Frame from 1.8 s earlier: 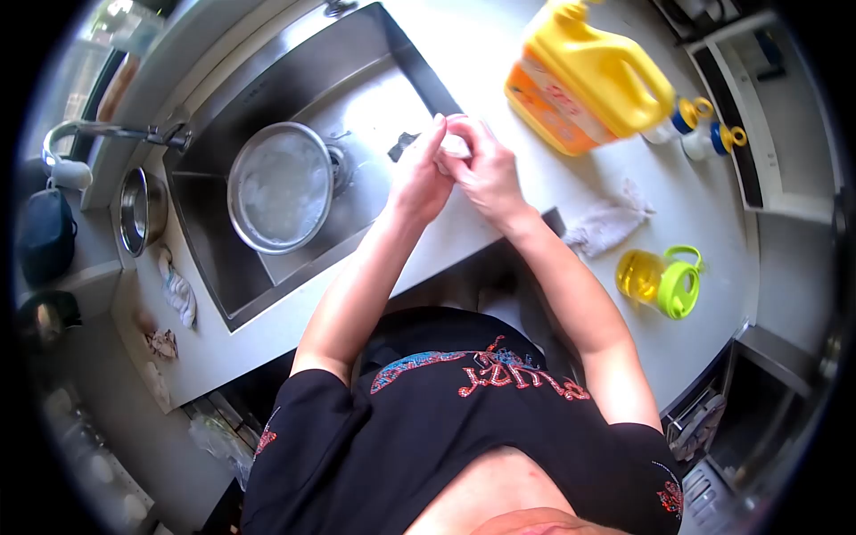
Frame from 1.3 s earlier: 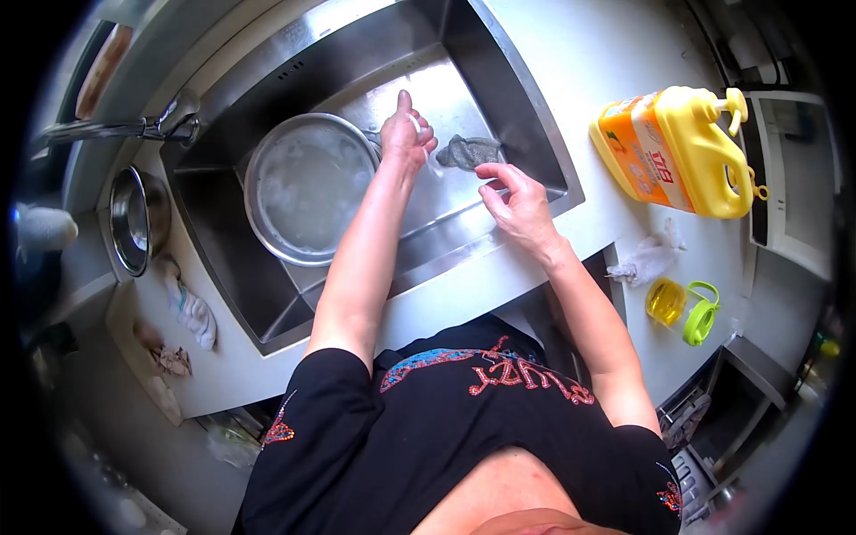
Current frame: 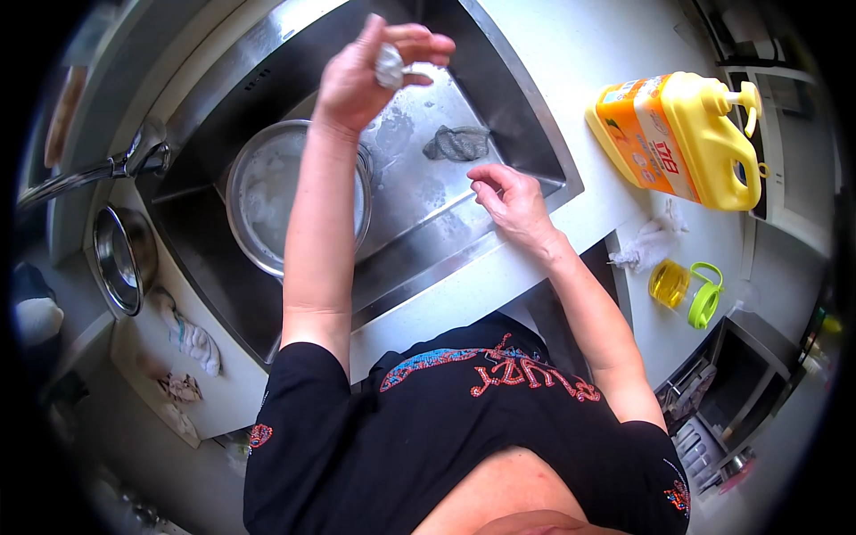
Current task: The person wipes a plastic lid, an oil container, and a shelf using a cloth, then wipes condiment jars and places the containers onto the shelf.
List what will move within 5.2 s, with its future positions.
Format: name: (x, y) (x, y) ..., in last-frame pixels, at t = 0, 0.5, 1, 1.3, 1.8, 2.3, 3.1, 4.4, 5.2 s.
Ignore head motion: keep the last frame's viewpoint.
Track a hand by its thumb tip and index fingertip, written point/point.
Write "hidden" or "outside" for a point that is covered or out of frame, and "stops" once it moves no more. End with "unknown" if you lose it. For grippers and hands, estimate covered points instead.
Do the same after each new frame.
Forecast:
crumpled white paper towel: (389, 66) (457, 145) (482, 154) (495, 159) (547, 173) (692, 354) (750, 303) (744, 313) (738, 306)
left hand: (370, 21)/(427, 31) (476, 115)/(484, 128) (473, 156)/(477, 144) (491, 189)/(503, 154) (521, 162)/(521, 145) (693, 270)/(704, 260) (732, 299)/(736, 295) (736, 302)/(738, 299) (724, 290)/(731, 283)
right hand: (480, 185)/(476, 174) (470, 153)/(469, 141) (501, 157)/(501, 153) (515, 164)/(510, 167) (584, 197)/(574, 181) (698, 361)/(698, 349) (738, 302)/(747, 301) (736, 319)/(737, 317) (733, 312)/(731, 309)

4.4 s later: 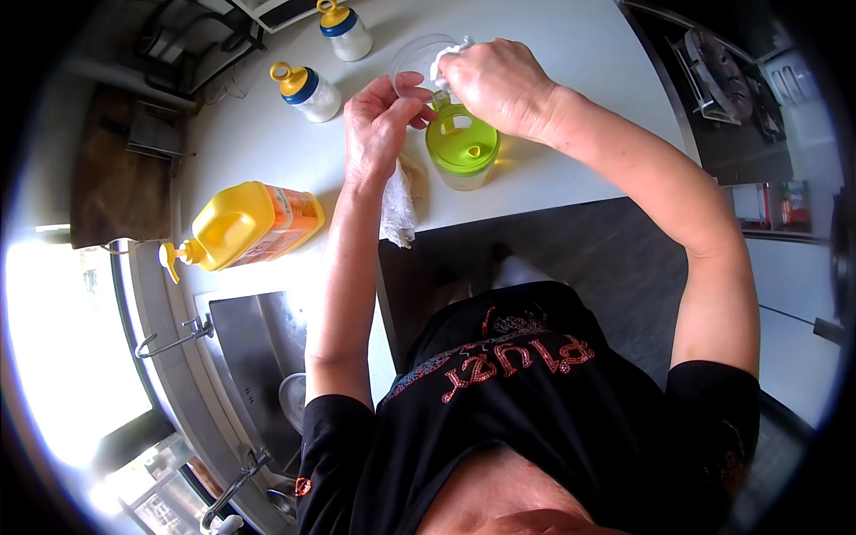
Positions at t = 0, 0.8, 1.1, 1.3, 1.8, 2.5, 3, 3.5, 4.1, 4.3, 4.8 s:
crumpled white paper towel: (447, 62) (439, 77) (437, 76) (438, 78) (421, 73) (437, 69) (450, 88) (435, 56) (456, 58) (427, 58) (425, 56)
clear plastic flip lid: (428, 64) (437, 68) (433, 69) (436, 69) (431, 69) (443, 68) (453, 75) (449, 60) stops
left hand: (413, 100)/(422, 84) (402, 123)/(403, 100) (404, 168)/(401, 163) (391, 159)/(392, 144) (411, 108)/(415, 83) (413, 103)/(423, 81) (419, 96)/(427, 80) (419, 88)/(426, 86) (418, 87)/(424, 82) (420, 88)/(425, 89) (419, 89)/(423, 91)
right hand: (456, 82)/(456, 77) (449, 88)/(450, 88) (447, 93)/(448, 94) (448, 90)/(448, 88) (423, 95)/(412, 85) (449, 85)/(439, 74) (480, 99)/(476, 95) (448, 86)/(435, 61) (476, 77)/(476, 68) (446, 80)/(447, 69) (443, 80)/(434, 65)

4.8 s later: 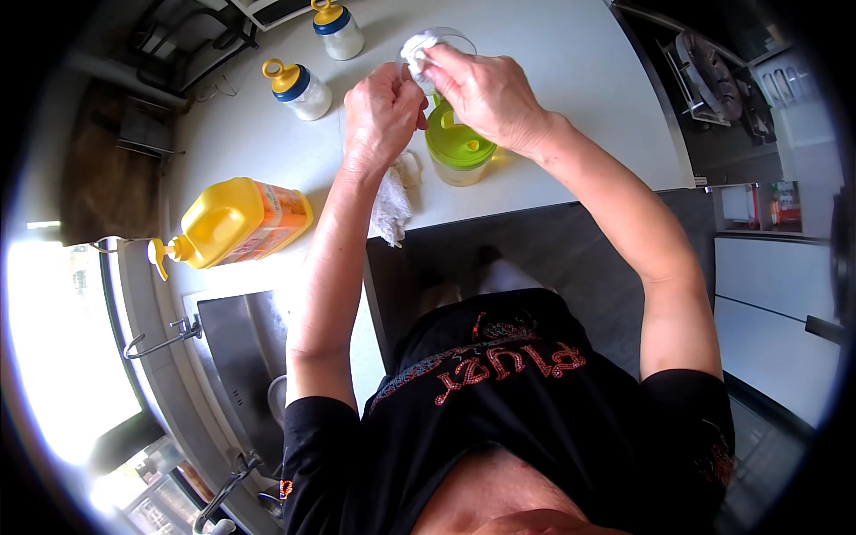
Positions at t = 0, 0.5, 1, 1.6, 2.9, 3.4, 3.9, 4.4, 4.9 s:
crumpled white paper towel: (419, 52) (438, 73) (510, 88) hidden (543, 93) stops
white cleaning cloth: (395, 201) (395, 201) (395, 201) (389, 222) (416, 47) (418, 69) (428, 30) (464, 31) (421, 57)
left hand: (412, 86)/(415, 87) (412, 89)/(416, 91) (413, 88)/(422, 77) (387, 156)/(378, 152) (422, 55)/(399, 41) (421, 72)/(397, 65) (431, 64)/(430, 43) (453, 68)/(457, 50) (415, 71)/(402, 48)
right hand: (436, 76)/(428, 61) (460, 92)/(457, 92) (532, 94)/(517, 92) (473, 95)/(453, 73) (459, 85)/(442, 71) (459, 88)/(444, 67) (451, 86)/(439, 81) (455, 93)/(449, 93) (458, 90)/(437, 76)

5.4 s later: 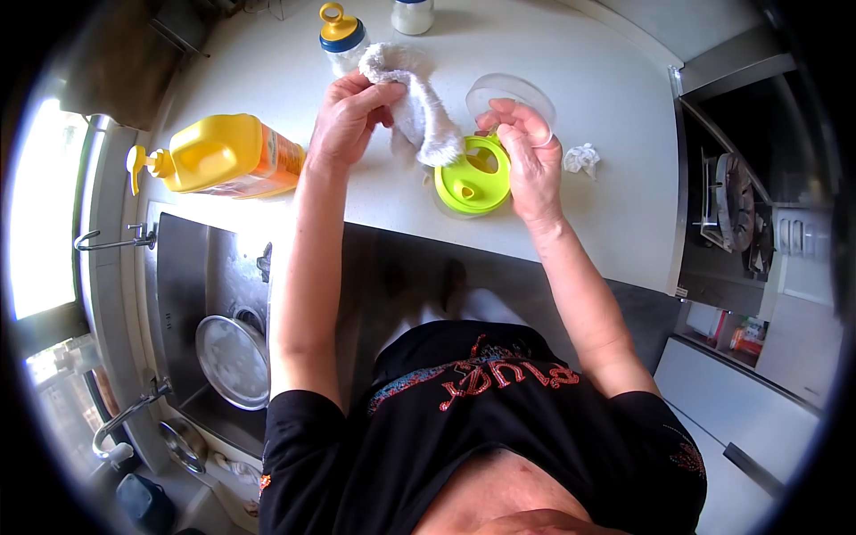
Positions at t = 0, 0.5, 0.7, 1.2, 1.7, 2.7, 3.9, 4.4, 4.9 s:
white cleaning cloth: (415, 102) (421, 87) (421, 87) (421, 87) (433, 95) (487, 90) (565, 126) (550, 135) (510, 116)
clear plastic flip lid: (511, 108) (509, 94) (499, 96) (497, 92) (492, 93) (434, 101) (432, 102) (434, 101) (444, 107)
left hand: (397, 84)/(403, 76) (480, 116)/(476, 96) (472, 117)/(467, 102) (471, 137)/(468, 117) (491, 138)/(499, 124) (462, 140)/(460, 123) (462, 137)/(460, 127) (460, 139)/(457, 129) (463, 136)/(462, 124)
right hand: (504, 130)/(492, 107) (502, 122)/(489, 103) (495, 119)/(485, 104) (518, 114)/(496, 84) (460, 92)/(457, 84) (498, 76)/(490, 66) (564, 97)/(554, 89) (570, 132)/(559, 133) (507, 138)/(498, 146)

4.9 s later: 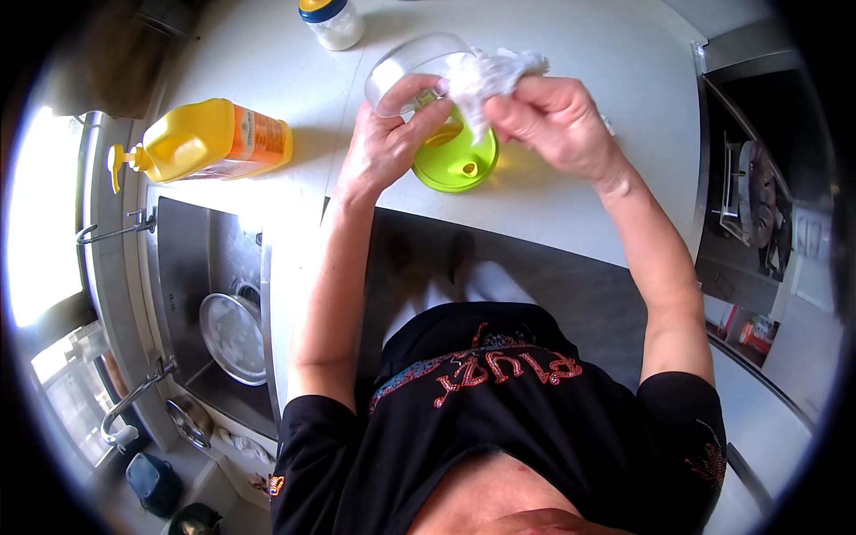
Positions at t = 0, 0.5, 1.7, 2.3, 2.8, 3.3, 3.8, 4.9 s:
white cleaning cloth: (484, 80) (441, 73) (452, 47) (457, 75) (509, 55) (399, 75) (407, 114) (523, 98)
oil container with green top: (455, 151) (455, 158) (456, 157) (458, 160) (455, 159) (449, 158) (456, 169) (454, 164)
clear plastic flip lid: (417, 74) (405, 71) (418, 68) (424, 81) (427, 66) (436, 115) (450, 153) (455, 133)
left hand: (444, 105)/(445, 92) (440, 111)/(442, 87) (448, 109)/(448, 99) (440, 118)/(440, 98) (460, 105)/(462, 103) (453, 119)/(452, 97) (459, 135)/(449, 82) (463, 139)/(466, 93)
right hand: (489, 107)/(480, 116) (435, 110)/(444, 107) (465, 84)/(464, 74) (453, 116)/(459, 114) (556, 26)/(534, 23) (441, 64)/(420, 63) (453, 165)/(440, 145) (524, 68)/(513, 75)

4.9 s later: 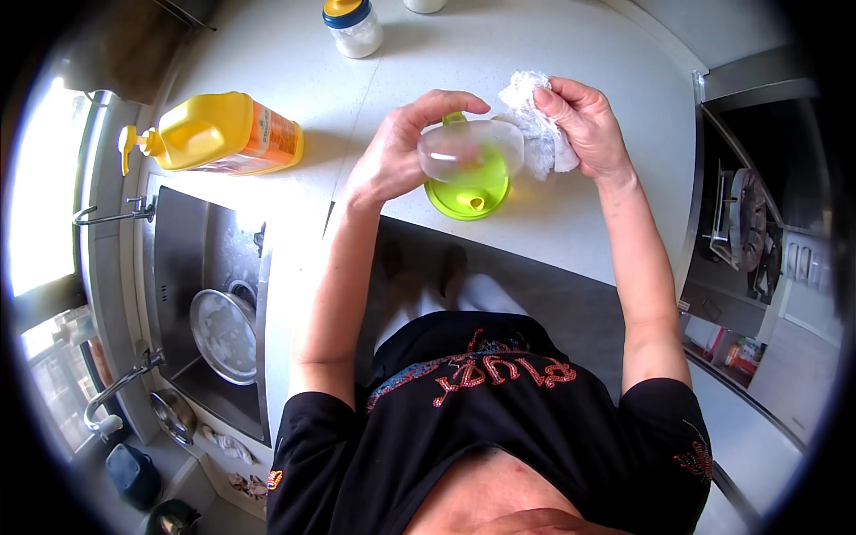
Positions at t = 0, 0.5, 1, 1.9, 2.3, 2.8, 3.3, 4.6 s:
white cleaning cloth: (538, 123) (548, 89) (408, 96) (460, 84) (474, 99) (516, 117) (510, 149) (541, 104)
clear plastic flip lid: (471, 150) (458, 88) (451, 91) (437, 98) (451, 93) (453, 95) (447, 93) (460, 91)
left hand: (479, 156)/(484, 114) (464, 114)/(477, 89) (452, 110)/(459, 114) (452, 119)/(453, 78) (452, 125)/(458, 81) (468, 114)/(485, 93) (470, 112)/(480, 90) (462, 139)/(472, 108)
right hand: (539, 94)/(528, 100) (573, 91)/(563, 64) (409, 87)/(404, 69) (468, 60)/(471, 38) (474, 85)/(488, 72) (555, 70)/(555, 57) (485, 102)/(497, 85) (569, 101)/(566, 93)

